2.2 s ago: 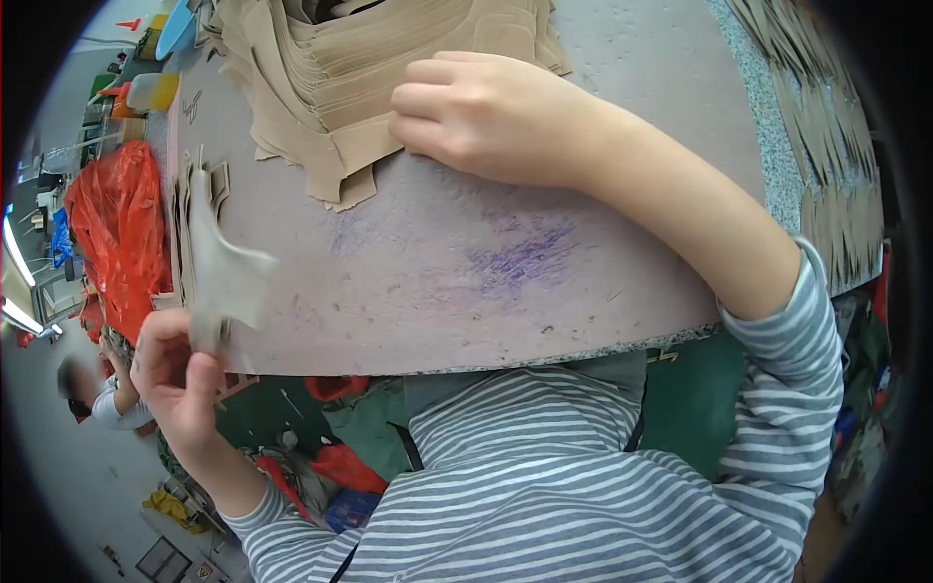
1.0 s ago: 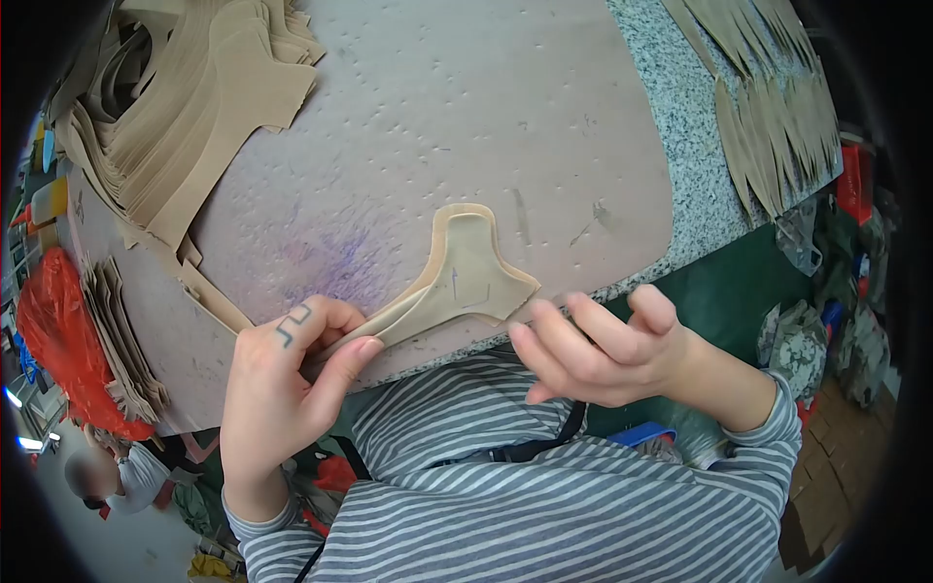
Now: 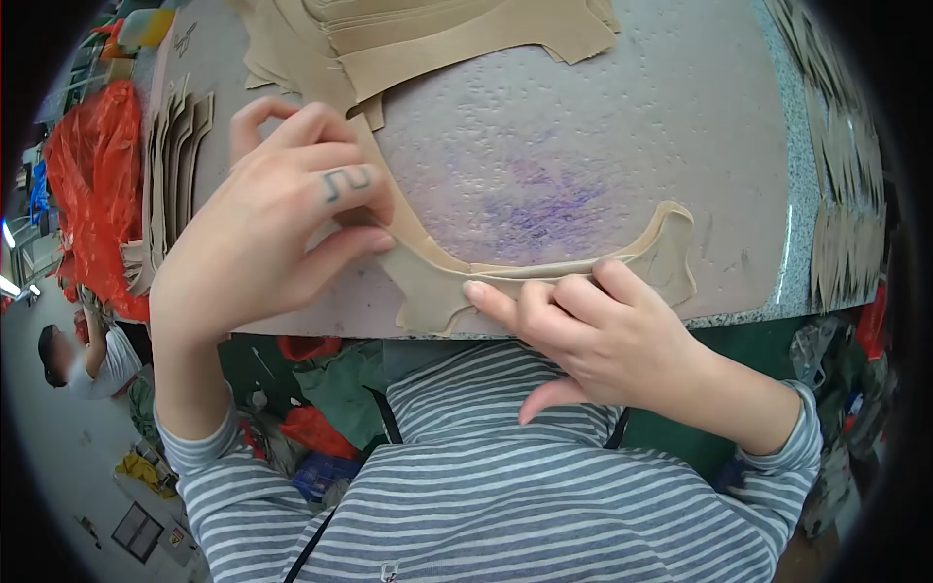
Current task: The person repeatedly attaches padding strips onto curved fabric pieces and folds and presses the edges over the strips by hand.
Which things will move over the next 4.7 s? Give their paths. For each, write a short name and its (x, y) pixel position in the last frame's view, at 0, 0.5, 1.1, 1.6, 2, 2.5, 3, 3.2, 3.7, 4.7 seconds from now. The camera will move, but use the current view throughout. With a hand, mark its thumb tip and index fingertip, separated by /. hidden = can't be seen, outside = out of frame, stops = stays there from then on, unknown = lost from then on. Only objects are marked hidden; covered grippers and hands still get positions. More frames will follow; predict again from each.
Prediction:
grey-beige curved lining piece: (452, 293) (514, 304) (526, 291) (133, 170) hidden hidden hidden hidden hidden hidden
tan curved fabric piece: (452, 264) (506, 288) (525, 278) hidden hidden hidden hidden hidden hidden hidden
beige crescent padding strip: hidden hidden hidden hidden (806, 238) (664, 265) (589, 275) stops
grey-beige curved lining piece: hidden hidden hidden hidden hidden hidden hidden (495, 329) (688, 491) (608, 298)
left hand: (376, 248)/(361, 211) (382, 276)/(364, 239) (376, 201)/(355, 167) (120, 221)/(114, 216) (173, 193)/(158, 155) unknown
right hand: (538, 404)/(485, 289) (463, 406)/(470, 329) (403, 403)/(428, 294) (808, 297)/(820, 300) (814, 274)/(824, 278) (728, 300)/(734, 280) (718, 366)/(585, 326) (614, 270)/(499, 318) (752, 394)/(803, 303) (709, 275)/(719, 278)

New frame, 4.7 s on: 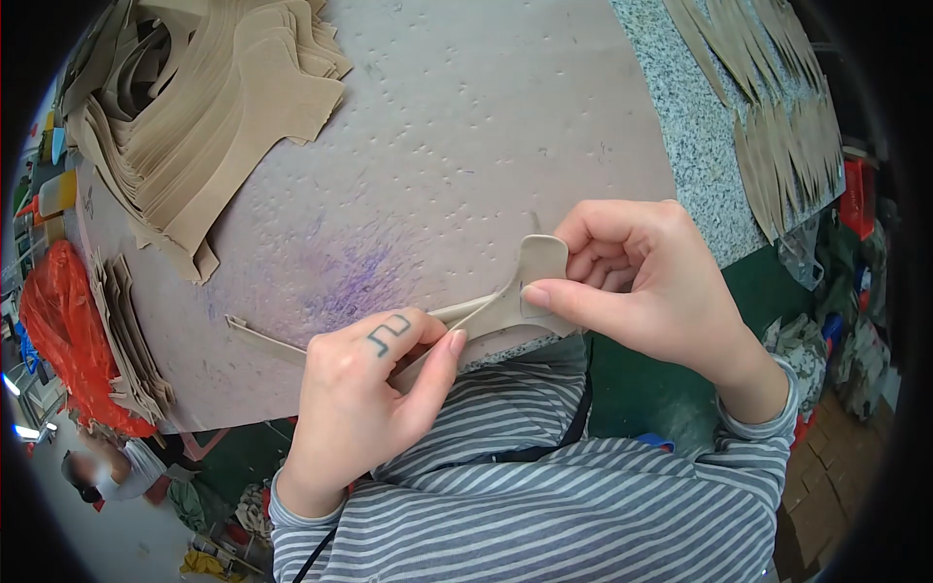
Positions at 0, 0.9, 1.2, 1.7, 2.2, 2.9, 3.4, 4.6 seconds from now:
beige crescent padding strip: (449, 312) (449, 312) (449, 312) (449, 312) (449, 312) (449, 312) (424, 318) hidden
grey-beige curved lining piece: (415, 357) (416, 360) (409, 363) (412, 363) (406, 363) (354, 350) (360, 341) (252, 364)
tan curved fabric piece: (208, 204) (208, 204) (208, 204) (208, 204) (208, 204) (208, 204) (208, 204) (347, 356)
left hand: (448, 336)/(438, 343) (451, 335)/(434, 346) (455, 331)/(432, 348) (451, 332)/(432, 344) (393, 368)/(371, 365) (312, 363)/(296, 336) (356, 386)/(341, 338) (242, 375)/(226, 359)
right hand: (540, 289)/(564, 283) (536, 287)/(554, 276) (539, 284)/(553, 275) (549, 284)/(559, 265) (520, 355)/(530, 333) (489, 397)/(415, 325) (417, 409)/(379, 335) (462, 395)/(441, 364)

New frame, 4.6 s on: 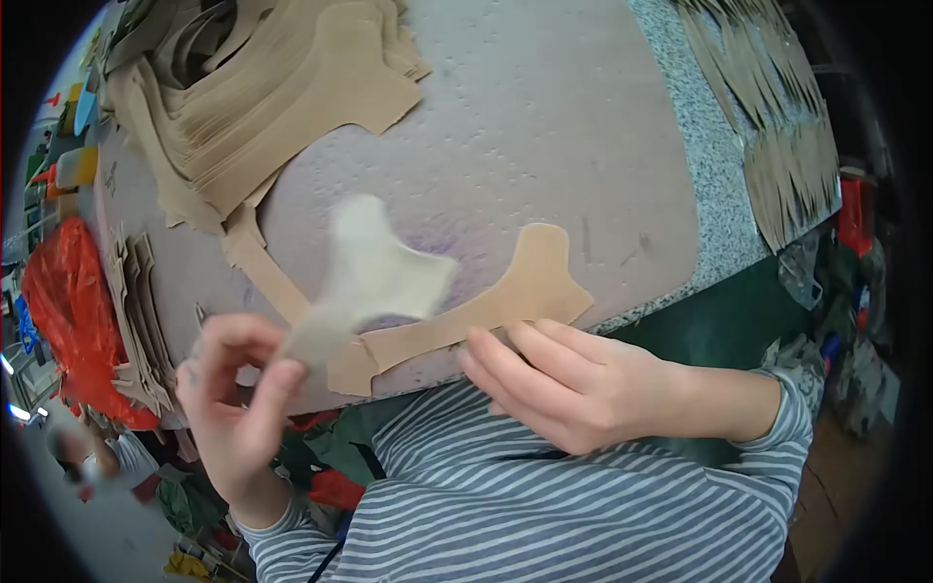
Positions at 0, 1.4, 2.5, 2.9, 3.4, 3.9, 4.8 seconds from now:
beige crescent padding strip: hidden (451, 312) (477, 287) (472, 287) hidden hidden hidden
grey-beige curved lining piece: (303, 345) (384, 350) (375, 361) (349, 364) (122, 338) hidden hidden
tan curved fabric piece: (401, 343) (379, 331) (375, 347) (339, 347) hidden hidden hidden
beige crescent padding strip: hidden hidden hidden hidden (756, 79) (705, 53) (590, 256)
left hand: (292, 356)/(274, 339) (367, 353)/(353, 330) (253, 336)/(239, 327) (256, 323)/(241, 302) (140, 387)/(116, 380) (190, 340)/(158, 306) (416, 283)/(433, 258)
right hand: (510, 384)/(494, 352) (503, 402)/(416, 330) (386, 456)/(356, 371) (356, 488)/(309, 375) (625, 271)/(644, 241) (706, 76)/(718, 72) (610, 308)/(615, 280)

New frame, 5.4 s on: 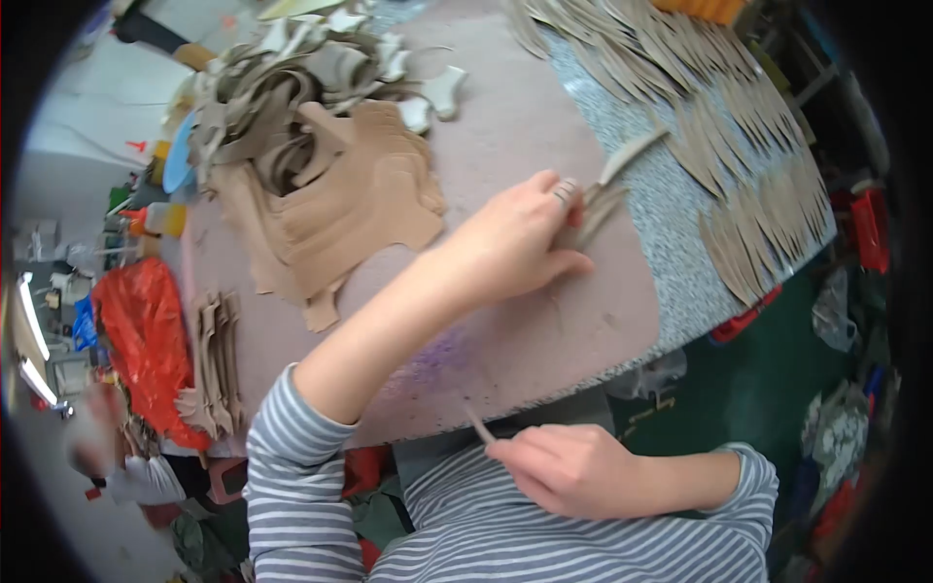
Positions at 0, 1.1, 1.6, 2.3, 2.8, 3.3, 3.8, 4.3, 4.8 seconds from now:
beige crescent padding strip: (484, 433) (454, 380) (482, 384) (482, 384) (482, 384) (482, 384) (482, 384) (482, 386) hidden
beige crescent padding strip: (583, 201) (578, 227) stops
grey-beige curved lining piece: hidden (207, 52) (423, 462) (443, 402) (445, 401) (443, 391) (409, 401) (410, 394) (375, 383)
left hand: (576, 248)/(560, 214) (198, 67)/(196, 58) (430, 455)/(425, 444) (476, 384)/(463, 388) (474, 385)/(463, 388) (431, 394)/(419, 397) (384, 410)/(369, 391) (386, 393)/(384, 368) (471, 398)/(463, 366)
right hand: (520, 469)/(500, 451) (437, 444)/(425, 414) (485, 444)/(471, 441) (528, 352)/(557, 349) (538, 350)/(542, 343) (512, 434)/(498, 369) (513, 444)/(456, 384) (475, 447)/(424, 378) (501, 389)/(492, 374)

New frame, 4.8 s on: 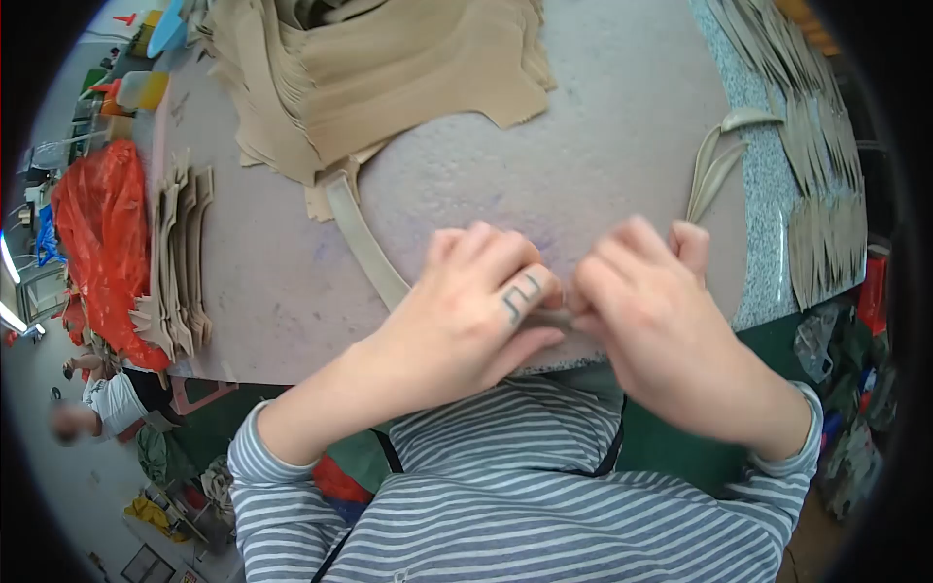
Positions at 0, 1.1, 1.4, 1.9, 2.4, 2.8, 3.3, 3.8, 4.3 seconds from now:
beige crescent padding strip: hidden hidden hidden (473, 322) (488, 326) (506, 316) (528, 313) (541, 321) (529, 323)
grey-beige curved lining piece: (408, 306) (219, 305) (410, 347) (440, 342) (449, 350) (423, 353) (441, 352) (455, 354) (416, 331)
tan curved fabric piece: (357, 134) (397, 274) (436, 321) (442, 327) (442, 327) (442, 327) (464, 321) (483, 333) (412, 318)
left hand: (539, 343)/(546, 299) (219, 315)/(212, 300) (484, 350)/(464, 330) (527, 326)/(513, 308) (444, 351)/(430, 337) (381, 349)/(367, 321) (381, 340)/(375, 329) (324, 268)/(308, 261) (331, 263)/(305, 238)
right hand: (589, 339)/(593, 320) (535, 310)/(499, 269) (583, 395)/(598, 347) (606, 386)/(622, 350) (592, 407)/(561, 310) (550, 412)/(485, 330) (459, 452)/(428, 379) (403, 445)/(406, 360) (379, 458)/(377, 352)

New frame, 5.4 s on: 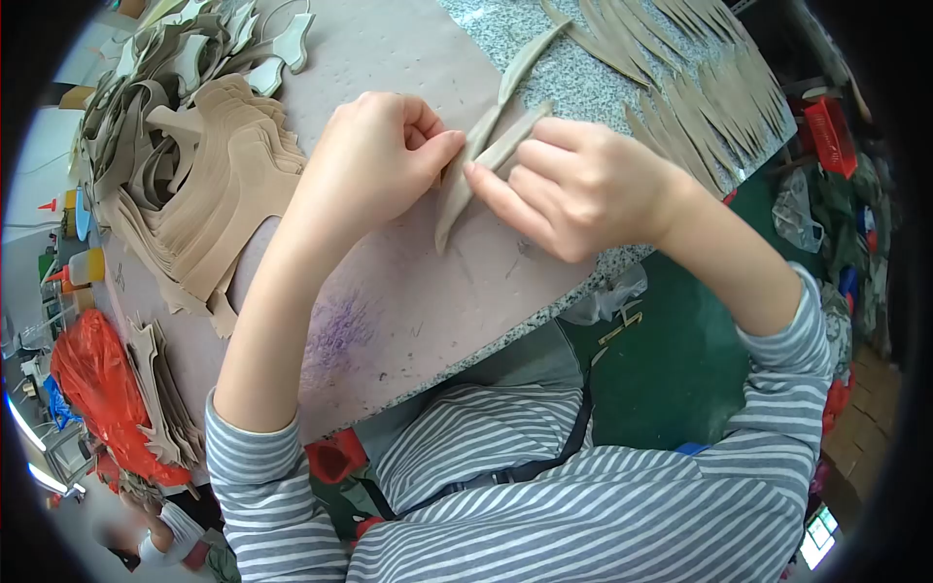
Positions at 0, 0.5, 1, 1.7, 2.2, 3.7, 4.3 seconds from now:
beige crescent padding strip: (488, 163) (517, 259) (379, 376) (390, 366) (407, 355) stops
beige crescent padding strip: (466, 150) (411, 148) (426, 155) stops
beige crescent padding strip: (526, 54) (490, 57) stops
grey-beige curved lining piece: hidden hidden hidden (41, 196) (332, 426) (383, 386) (368, 393)
left hand: (467, 132)/(431, 145) (434, 119)/(395, 141) (205, 158)/(191, 159) (37, 211)/(36, 212) (362, 429)/(349, 417) (412, 354)/(394, 366) (372, 389)/(356, 390)
right hand: (529, 188)/(489, 160) (547, 283)/(494, 259) (359, 399)/(358, 379) (363, 379)/(371, 365) (380, 449)/(379, 414) (465, 316)/(497, 318) (470, 356)/(481, 358)

